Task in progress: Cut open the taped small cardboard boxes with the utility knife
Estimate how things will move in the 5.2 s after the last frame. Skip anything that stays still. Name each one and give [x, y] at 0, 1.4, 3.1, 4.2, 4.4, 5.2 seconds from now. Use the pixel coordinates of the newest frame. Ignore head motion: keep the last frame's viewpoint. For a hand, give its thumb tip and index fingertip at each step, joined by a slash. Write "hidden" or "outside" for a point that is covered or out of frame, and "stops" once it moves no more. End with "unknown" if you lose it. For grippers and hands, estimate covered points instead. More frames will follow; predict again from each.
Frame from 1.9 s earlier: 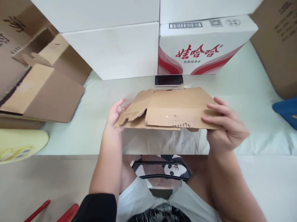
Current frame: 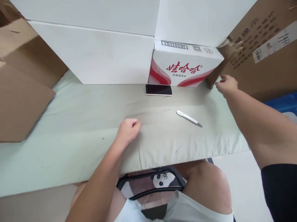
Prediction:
flattened brown cardboard box: [223, 62] [212, 81] stops
small cardboard box with torn seam: [21, 105] outside [164, 127] [159, 125] [152, 132] [159, 134]
right hand: [219, 76]/[219, 77] outside [167, 127]/[178, 102] [164, 135]/[161, 110] [160, 130]/[152, 123] [192, 111]/[187, 108]

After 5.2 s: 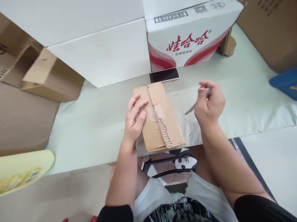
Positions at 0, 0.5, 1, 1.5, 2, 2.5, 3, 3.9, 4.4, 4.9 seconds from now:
small cardboard box with torn seam: [158, 117] [163, 117] [165, 114] [161, 117] stops
white utility knife: [200, 102] [217, 107] [217, 120] [210, 118] [197, 126] [195, 127] [197, 129] [206, 132] [203, 132] [206, 132]
left hand: [145, 113]/[148, 103] [151, 117]/[153, 107] [172, 131]/[177, 130] [162, 122]/[155, 104] [161, 120]/[146, 100] [157, 118]/[159, 115] [158, 117]/[159, 115] [156, 118]/[159, 115] stops
right hand: [197, 89]/[193, 87] [292, 78]/[240, 85] [266, 100]/[238, 113] [178, 109]/[174, 111] [171, 115]/[173, 115] [170, 115]/[173, 115] [171, 117]/[172, 117] [175, 119]/[179, 120] [174, 118]/[176, 120] [177, 118]/[178, 120]

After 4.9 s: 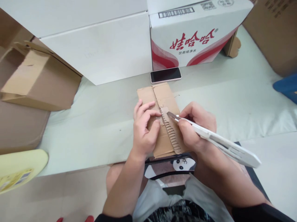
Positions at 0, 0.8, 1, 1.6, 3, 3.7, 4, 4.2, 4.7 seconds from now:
right hand: [180, 121]/[183, 124] [179, 124]/[181, 126] [180, 124]/[183, 127] [181, 124]/[184, 126] [177, 124]/[179, 127] stops

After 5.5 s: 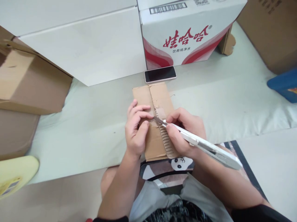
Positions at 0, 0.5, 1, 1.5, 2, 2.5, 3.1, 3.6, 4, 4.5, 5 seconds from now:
small cardboard box with torn seam: [155, 121] [157, 123] [159, 124] [159, 123] [150, 114] [148, 119] [148, 127] [149, 126] [146, 125] [148, 124] [146, 126]
white utility knife: [199, 142] [212, 141] [217, 135] [207, 133] [203, 134] [200, 132] [196, 132] [202, 130] [188, 145] [192, 145] [203, 141]
left hand: [146, 119]/[152, 121] [153, 126]/[161, 114] [153, 130]/[162, 121] [150, 125]/[157, 122] [147, 120]/[151, 115] [119, 116]/[115, 109] [116, 114]/[119, 112] [118, 114]/[121, 112] [119, 115]/[122, 113] [119, 116]/[122, 113] [120, 119]/[104, 112]
right hand: [167, 126]/[169, 128] [178, 126]/[181, 130] [190, 116]/[193, 118] [173, 118]/[171, 113] [173, 115]/[172, 111] [171, 116]/[168, 116] [169, 117]/[166, 116] [182, 112]/[180, 111] [169, 124]/[164, 129] [173, 123]/[169, 131] [179, 123]/[176, 125]

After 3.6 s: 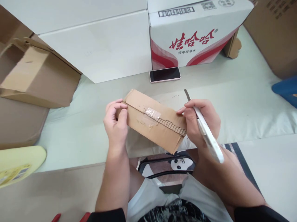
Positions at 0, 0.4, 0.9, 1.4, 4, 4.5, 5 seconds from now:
small cardboard box with torn seam: [154, 121] [152, 119] [153, 119] [151, 121] [126, 78] stops
small taped cardboard box: [40, 79] [40, 79] [40, 79] [40, 79] [37, 105] [164, 159] [174, 116]
white utility knife: [204, 127] [190, 141] [194, 140] [205, 138] [171, 129] [208, 139] [202, 123]
left hand: [124, 110]/[127, 108] [125, 111]/[128, 109] [125, 112]/[128, 109] [126, 114]/[112, 107] outside [89, 145]/[81, 137] [122, 122]/[103, 111]
right hand: [186, 110]/[184, 109] [173, 120]/[168, 125] [177, 120]/[172, 126] [183, 120]/[180, 122] [160, 119]/[159, 117] [185, 134]/[187, 123] [180, 117]/[196, 108]

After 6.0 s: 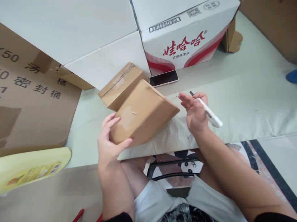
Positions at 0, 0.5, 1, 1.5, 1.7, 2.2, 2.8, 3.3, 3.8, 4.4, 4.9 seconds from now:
small taped cardboard box: [143, 113] [170, 119] [166, 125] [163, 126] stops
white utility knife: [207, 110] [202, 113] [224, 108] [196, 131] [201, 127] [191, 130] [193, 128] [193, 128] [200, 132] [206, 127] [203, 128]
left hand: [133, 139]/[121, 119] [153, 133]/[152, 135] [149, 132]/[155, 119] [151, 132]/[156, 119] [151, 132]/[155, 119] stops
right hand: [192, 98]/[192, 100] [178, 112]/[182, 101] [205, 94]/[192, 93] [166, 127]/[161, 122] [169, 119]/[166, 120] [169, 124]/[165, 122] [163, 123]/[161, 123] [165, 122]/[163, 121] [169, 125]/[169, 127] [171, 125]/[173, 127] [169, 125]/[171, 126]

